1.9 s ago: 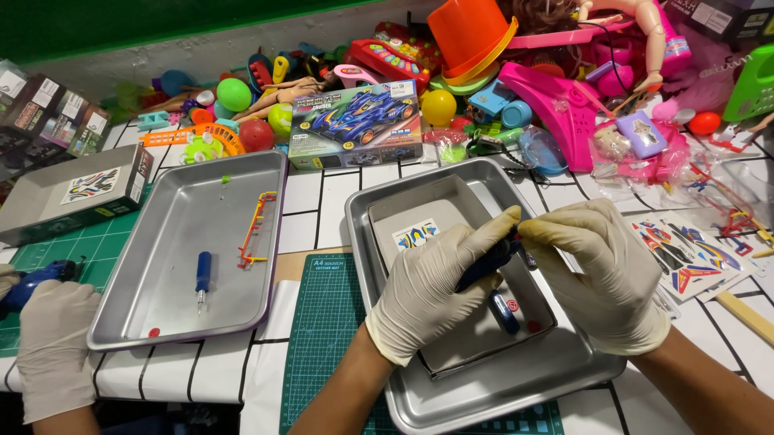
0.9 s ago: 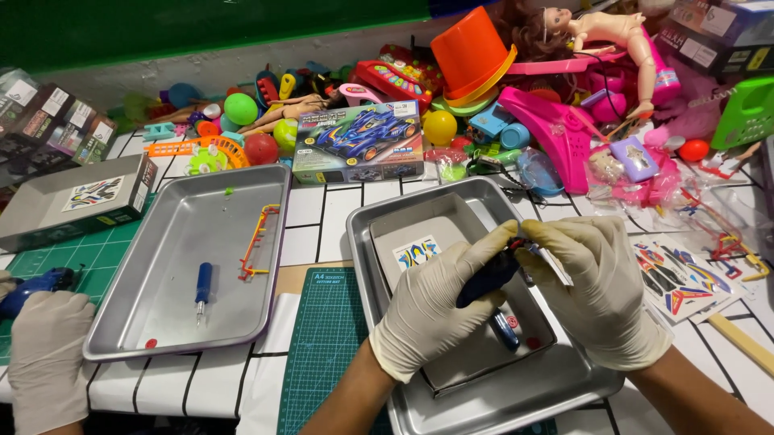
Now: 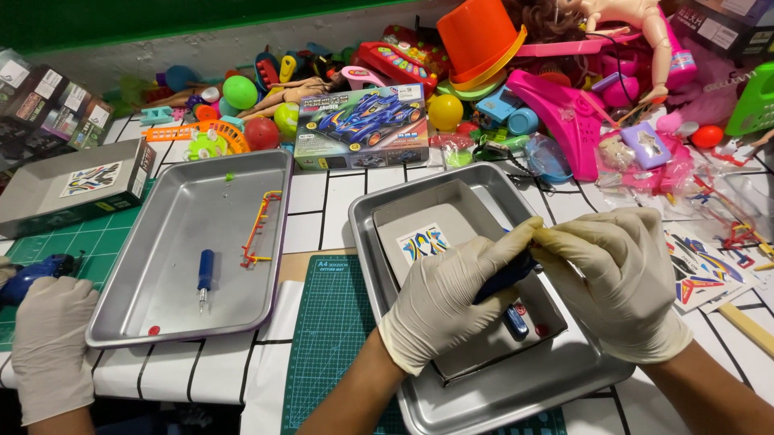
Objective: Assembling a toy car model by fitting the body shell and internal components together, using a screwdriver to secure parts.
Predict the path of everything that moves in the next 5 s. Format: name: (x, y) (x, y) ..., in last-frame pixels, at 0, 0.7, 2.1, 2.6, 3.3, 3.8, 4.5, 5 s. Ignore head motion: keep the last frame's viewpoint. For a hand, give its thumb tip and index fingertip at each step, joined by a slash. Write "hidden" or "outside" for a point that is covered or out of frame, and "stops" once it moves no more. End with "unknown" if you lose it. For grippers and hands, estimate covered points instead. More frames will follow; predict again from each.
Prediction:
blue toy race car: (505, 274) (467, 225) (449, 228) (454, 231) (444, 228) (436, 222) stops
left hand: (510, 291)/(530, 224) (477, 246)/(457, 173) (458, 227)/(419, 161) (461, 229)/(425, 166) (452, 225)/(417, 169) (444, 218)/(401, 172) stops
right hand: (537, 236)/(549, 232) (537, 239)/(552, 220) (526, 280)/(520, 281) (502, 280)/(495, 281) (499, 285)/(494, 290) (488, 289)/(482, 285) (492, 290)/(484, 289) (507, 279)/(510, 276)

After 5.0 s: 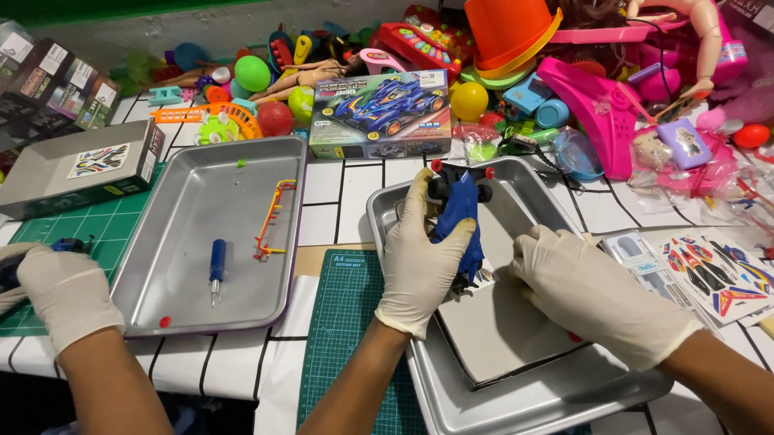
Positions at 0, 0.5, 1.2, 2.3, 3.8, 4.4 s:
blue toy race car: (458, 222) (459, 221) (457, 222) (463, 223) (484, 233) (488, 231)
left hand: (467, 223)/(424, 169) (466, 221)/(424, 167) (466, 221)/(423, 170) (468, 224)/(426, 168) (497, 246)/(467, 165) (500, 251)/(474, 165)
right hand: (529, 282)/(532, 279) (526, 282)/(511, 280) (522, 281)/(507, 277) (530, 282)/(514, 272) (501, 182)/(518, 159) (497, 181)/(516, 167)

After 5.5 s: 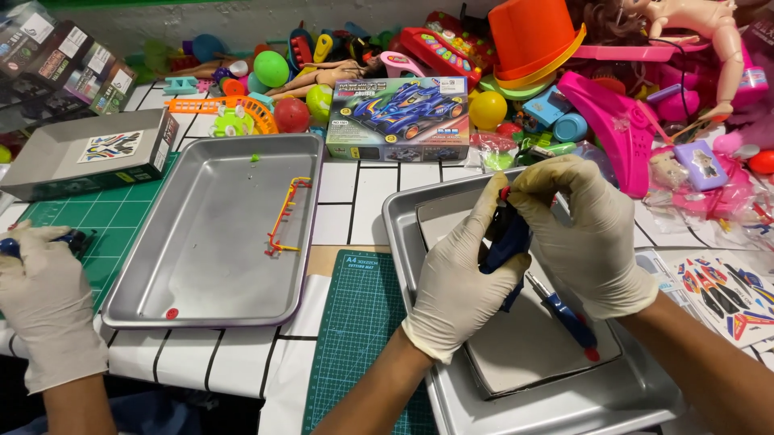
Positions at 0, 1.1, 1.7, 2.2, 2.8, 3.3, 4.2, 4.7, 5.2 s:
right hand: (516, 187)/(536, 182) (521, 188)/(526, 186) (524, 187)/(526, 195) (528, 184)/(530, 198) (530, 191)/(527, 184) (523, 188)/(523, 187) (529, 189)/(537, 178) (530, 189)/(533, 188) (528, 191)/(537, 176)

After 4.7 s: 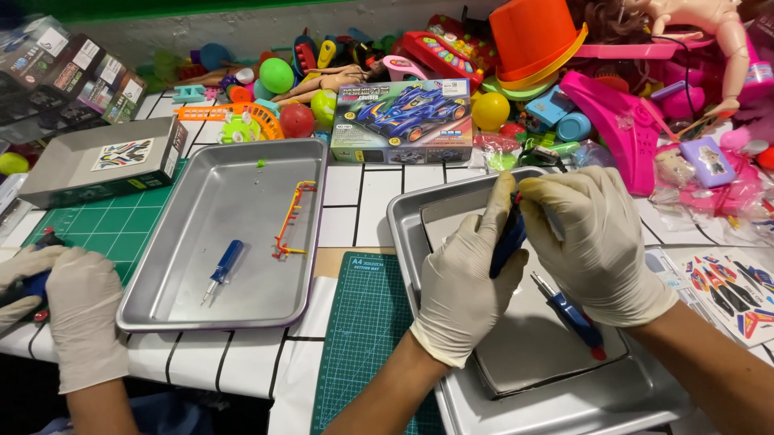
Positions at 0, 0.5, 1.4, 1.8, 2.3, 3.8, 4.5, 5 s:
blue toy race car: (509, 238) (507, 236) (514, 243) (519, 243) (484, 219) (535, 250) (527, 244) (523, 242)
left hand: (521, 251)/(506, 180) (520, 245)/(501, 179) (520, 249)/(487, 180) (531, 254)/(496, 190) (490, 221)/(457, 181) (546, 271)/(533, 235) (543, 267)/(535, 233) (538, 256)/(533, 236)
right hand: (532, 189)/(534, 188) (530, 191)/(538, 176) (523, 206)/(515, 163) (524, 199)/(522, 178) (537, 174)/(531, 136) (527, 252)/(530, 161) (561, 219)/(546, 213) (569, 208)/(537, 202)

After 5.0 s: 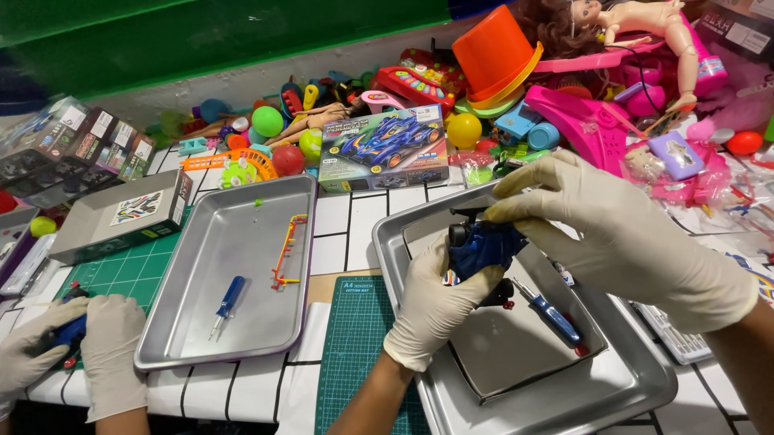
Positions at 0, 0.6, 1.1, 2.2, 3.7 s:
blue toy race car: (484, 253) (481, 253) (478, 255) (474, 255) (415, 227)
blue-handled screwdriver: (548, 313) (548, 313) (548, 313) (548, 313) (506, 268)
left hand: (501, 264)/(497, 246) (502, 261)/(494, 249) (497, 258)/(486, 239) (484, 246)/(483, 229) (422, 224)/(410, 203)
right hand: (517, 218)/(487, 216) (512, 226)/(475, 215) (485, 248)/(472, 210) (504, 234)/(488, 182) (519, 273)/(519, 266)

